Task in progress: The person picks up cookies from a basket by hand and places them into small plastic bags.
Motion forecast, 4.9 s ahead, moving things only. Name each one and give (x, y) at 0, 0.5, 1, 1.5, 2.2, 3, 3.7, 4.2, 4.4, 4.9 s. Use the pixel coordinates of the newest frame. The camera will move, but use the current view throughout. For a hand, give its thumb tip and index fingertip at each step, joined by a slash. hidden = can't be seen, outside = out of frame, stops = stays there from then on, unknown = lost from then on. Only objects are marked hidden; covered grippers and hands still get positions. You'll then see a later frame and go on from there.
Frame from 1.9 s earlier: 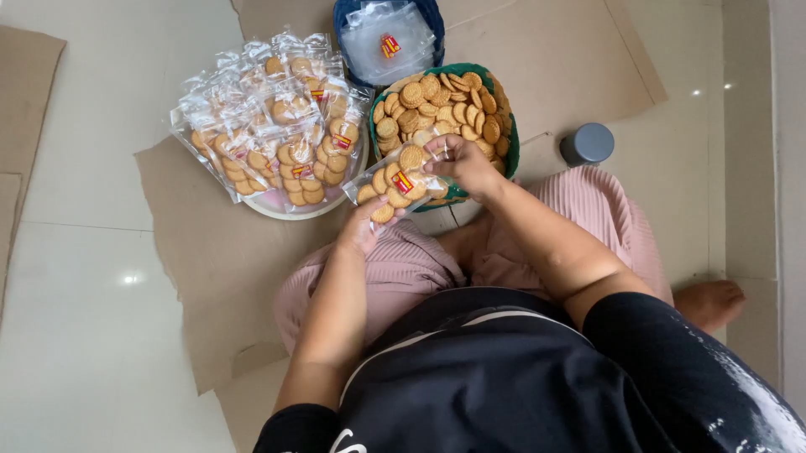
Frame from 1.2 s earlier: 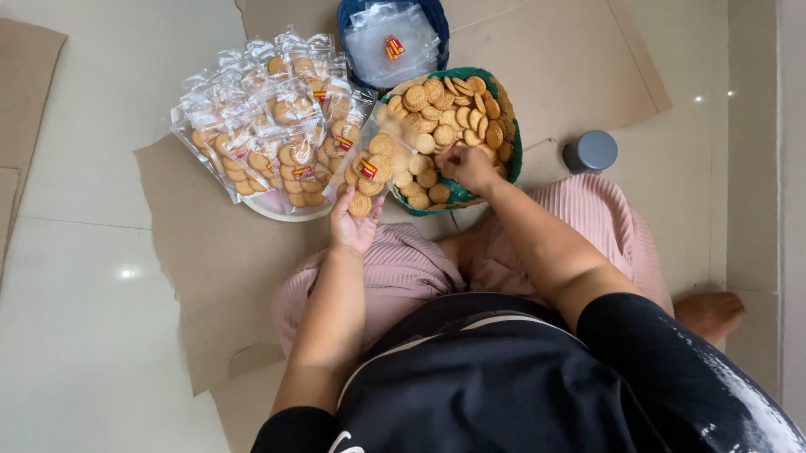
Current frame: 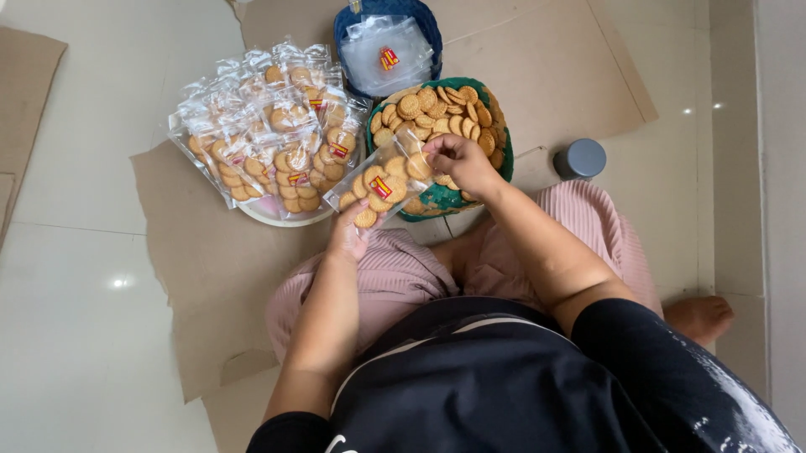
clear plastic cookie bag with red label: (383, 182) (385, 186) (391, 188) (392, 184) (392, 180) (399, 175) (406, 219) (413, 229) stops
left hand: (366, 199)/(364, 195) (374, 200)/(367, 194) (380, 201)/(373, 192) (382, 197)/(376, 189) (381, 195)/(374, 188) (372, 184)/(379, 180) (378, 184)/(376, 189) (393, 198)/(391, 192) stops
right hand: (429, 159)/(425, 150) (424, 172)/(427, 177) (422, 165)/(435, 180) (420, 161)/(416, 157) (417, 153)/(424, 162) (427, 160)/(431, 156) (396, 187)/(398, 181) (399, 190)/(404, 193) (399, 190)/(407, 190) (415, 181)/(414, 167)

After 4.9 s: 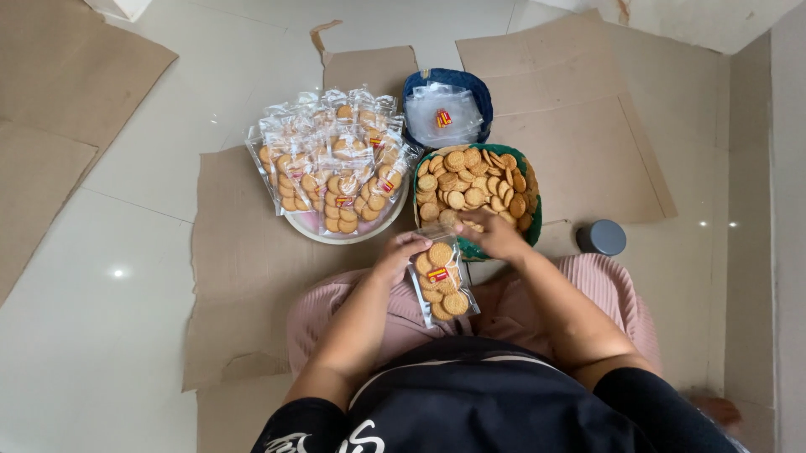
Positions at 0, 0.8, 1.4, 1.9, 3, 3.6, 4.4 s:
clear plastic cookie bag with red label: (441, 277) (456, 273) (450, 265) (454, 275) (373, 208) (363, 235) (363, 235)
left hand: (431, 242)/(429, 240) (438, 253)/(438, 247) (430, 242)/(432, 241) (438, 249)/(433, 252) (453, 257)/(453, 259) (438, 240)/(439, 245) (422, 224)/(445, 234)
right hand: (458, 232)/(458, 219) (445, 248)/(447, 246) (454, 230)/(456, 236) (450, 243)/(456, 242) (386, 176)/(385, 181) (402, 155)/(403, 147) (429, 145)/(439, 158)

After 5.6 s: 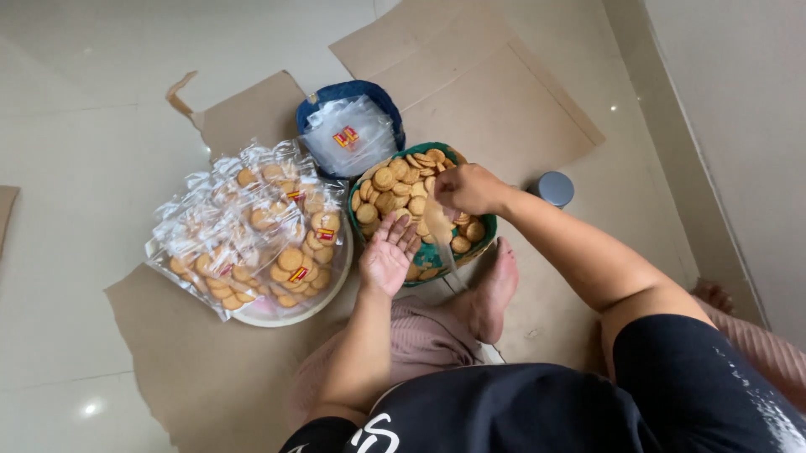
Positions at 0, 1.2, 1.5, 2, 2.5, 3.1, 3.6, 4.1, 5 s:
clear plastic cookie bag with red label: (440, 233) (420, 237) (418, 242) (419, 240) (404, 226) (407, 229) (414, 222) (407, 224) (417, 236)
round golden cookie: hidden hidden hidden hidden hidden (458, 188) (413, 215) (408, 229) (416, 239)
round golden cookie: hidden hidden hidden hidden hidden hidden hidden (445, 176) (422, 183)
left hand: (374, 234)/(392, 213) (375, 212)/(423, 201) (384, 218)/(426, 213) (400, 232)/(419, 196) (394, 226)/(409, 184) (392, 226)/(417, 185) (397, 219)/(421, 189) (381, 221)/(413, 181) (400, 236)/(436, 197)
right hand: (443, 197)/(440, 197) (416, 201)/(413, 175) (415, 198)/(421, 195) (425, 212)/(428, 206) (417, 167)/(416, 157) (463, 194)/(467, 185) (418, 170)/(417, 169) (436, 205)/(441, 185) (431, 182)/(427, 169)

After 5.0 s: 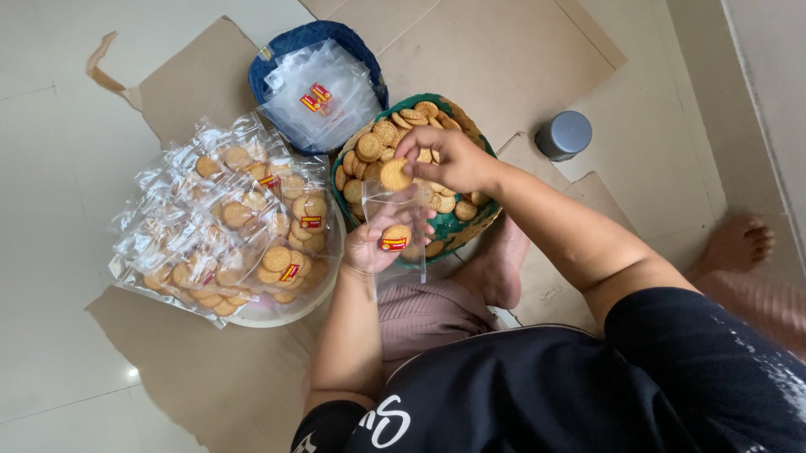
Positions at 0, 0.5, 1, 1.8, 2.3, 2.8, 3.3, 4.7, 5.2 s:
clear plastic cookie bag with red label: (395, 239) (376, 156) (381, 168) (390, 170) (392, 178) (418, 215) (411, 215) (384, 161) (394, 173)
round golden cookie: (395, 238) (375, 164) (369, 181) (367, 177) (368, 183) (406, 232) (401, 239) (349, 185) (354, 187)
round golden cookie: (395, 175) (405, 153) (403, 177) (394, 178) (391, 191) (427, 225) (425, 236) (370, 197) (372, 198)
left hand: (377, 237)/(415, 185) (301, 215)/(354, 169) (378, 196)/(372, 195) (377, 195)/(378, 193) (370, 198)/(374, 187) (412, 222)/(415, 209) (423, 234)/(419, 220) (361, 193)/(352, 181) (366, 198)/(355, 179)
right hand: (406, 173)/(400, 158) (413, 159)/(417, 153) (415, 184)/(410, 168) (412, 194)/(403, 167) (430, 188)/(404, 181) (437, 207)/(441, 205) (413, 196)/(418, 188) (424, 135)/(427, 131) (437, 159)/(442, 156)

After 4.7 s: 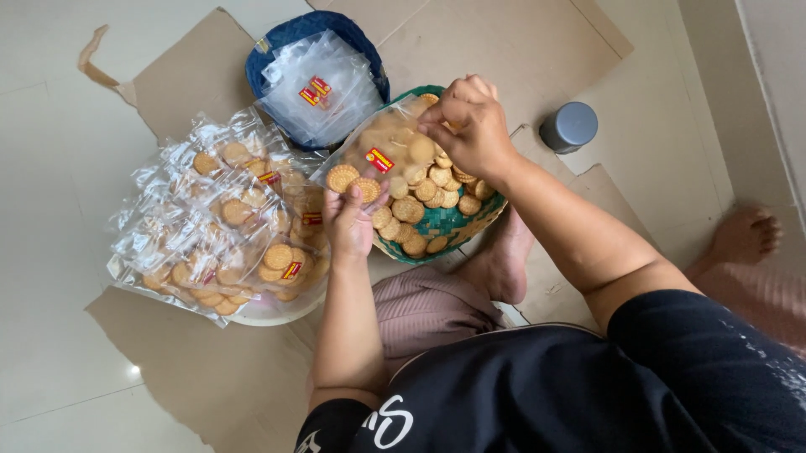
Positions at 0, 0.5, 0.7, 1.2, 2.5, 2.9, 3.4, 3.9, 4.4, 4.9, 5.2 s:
clear plastic cookie bag with red label: (378, 154) (389, 165) (382, 162) (370, 146) (388, 163) (399, 171) (406, 174) stops
round golden cookie: (343, 179) (347, 181) (341, 179) (325, 178) (348, 180) (358, 181) (366, 183) (368, 186) (373, 191) (373, 195) (370, 183)
round golden cookie: (364, 190) (366, 192) (360, 191) (347, 188) (369, 197) (378, 198) (378, 200) (379, 201) (383, 205) stops
round golden cookie: hidden hidden hidden hidden (385, 172) (395, 179) (406, 183) stops
left hand: (355, 186)/(345, 174) (360, 192)/(349, 172) (355, 191)/(344, 170) (339, 189)/(325, 165) (357, 191)/(351, 176) (371, 188)/(364, 179) (392, 196)/(377, 177) (393, 195)/(382, 179) (399, 201)/(394, 194) (405, 198)/(396, 187) (377, 191)/(384, 181)
right hand: (418, 125)/(421, 122) (431, 150)/(437, 147) (430, 139)/(430, 141) (392, 216)/(392, 182) (439, 157)/(433, 138) (432, 180)/(420, 168) (422, 193)/(421, 170) (430, 190)/(420, 162) (423, 195)/(422, 181) (415, 191)/(419, 178) (417, 182)/(414, 175)

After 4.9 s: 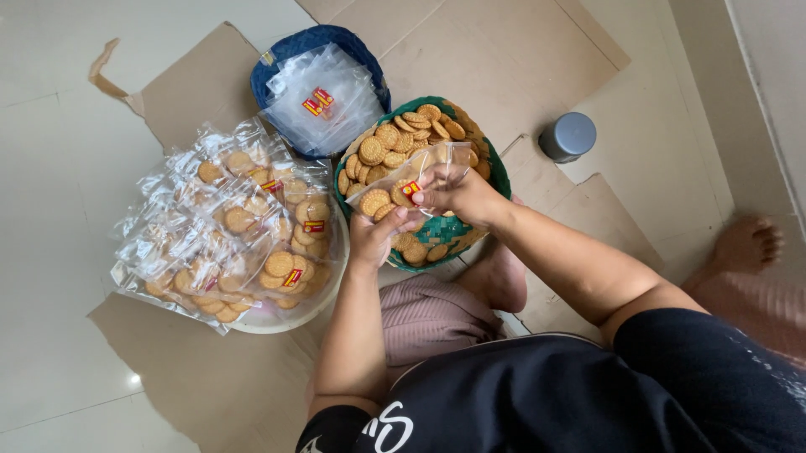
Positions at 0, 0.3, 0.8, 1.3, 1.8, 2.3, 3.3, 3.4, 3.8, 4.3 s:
clear plastic cookie bag with red label: (409, 185) (408, 182) (410, 178) (410, 179) (408, 178) (363, 166) (383, 175) (385, 174) (395, 179) (397, 179)
round golden cookie: (374, 201) (371, 190) (375, 195) (368, 195) (366, 198) (327, 197) (338, 197) (340, 197) (349, 196) (352, 195)
round golden cookie: (385, 215) (386, 214) (389, 212) (381, 211) (379, 213) (350, 211) (359, 213) (362, 212) (370, 213) (371, 212)
round golden cookie: (405, 193) (403, 191) (404, 188) (397, 188) (388, 189) (342, 182) (358, 186) (360, 186) (373, 187) (376, 185)
round golden cookie: hidden hidden hidden hidden hidden hidden (445, 131) (443, 142) (422, 179) (414, 188)
left hand: (406, 205)/(397, 194) (378, 198)/(385, 187) (405, 208)/(400, 196) (394, 208)/(387, 196) (395, 206)/(383, 184) (344, 199)/(340, 190) (360, 206)/(352, 194) (362, 202)/(354, 189) (375, 204)/(368, 187) (377, 203)/(371, 186)
right hand: (415, 198)/(420, 186) (418, 189)/(415, 182) (419, 187)/(422, 177) (441, 189)/(420, 171) (445, 194)/(418, 181) (428, 131)/(428, 126) (449, 130)/(461, 113) (442, 142)/(457, 121) (433, 190)/(418, 158) (435, 195)/(418, 172)

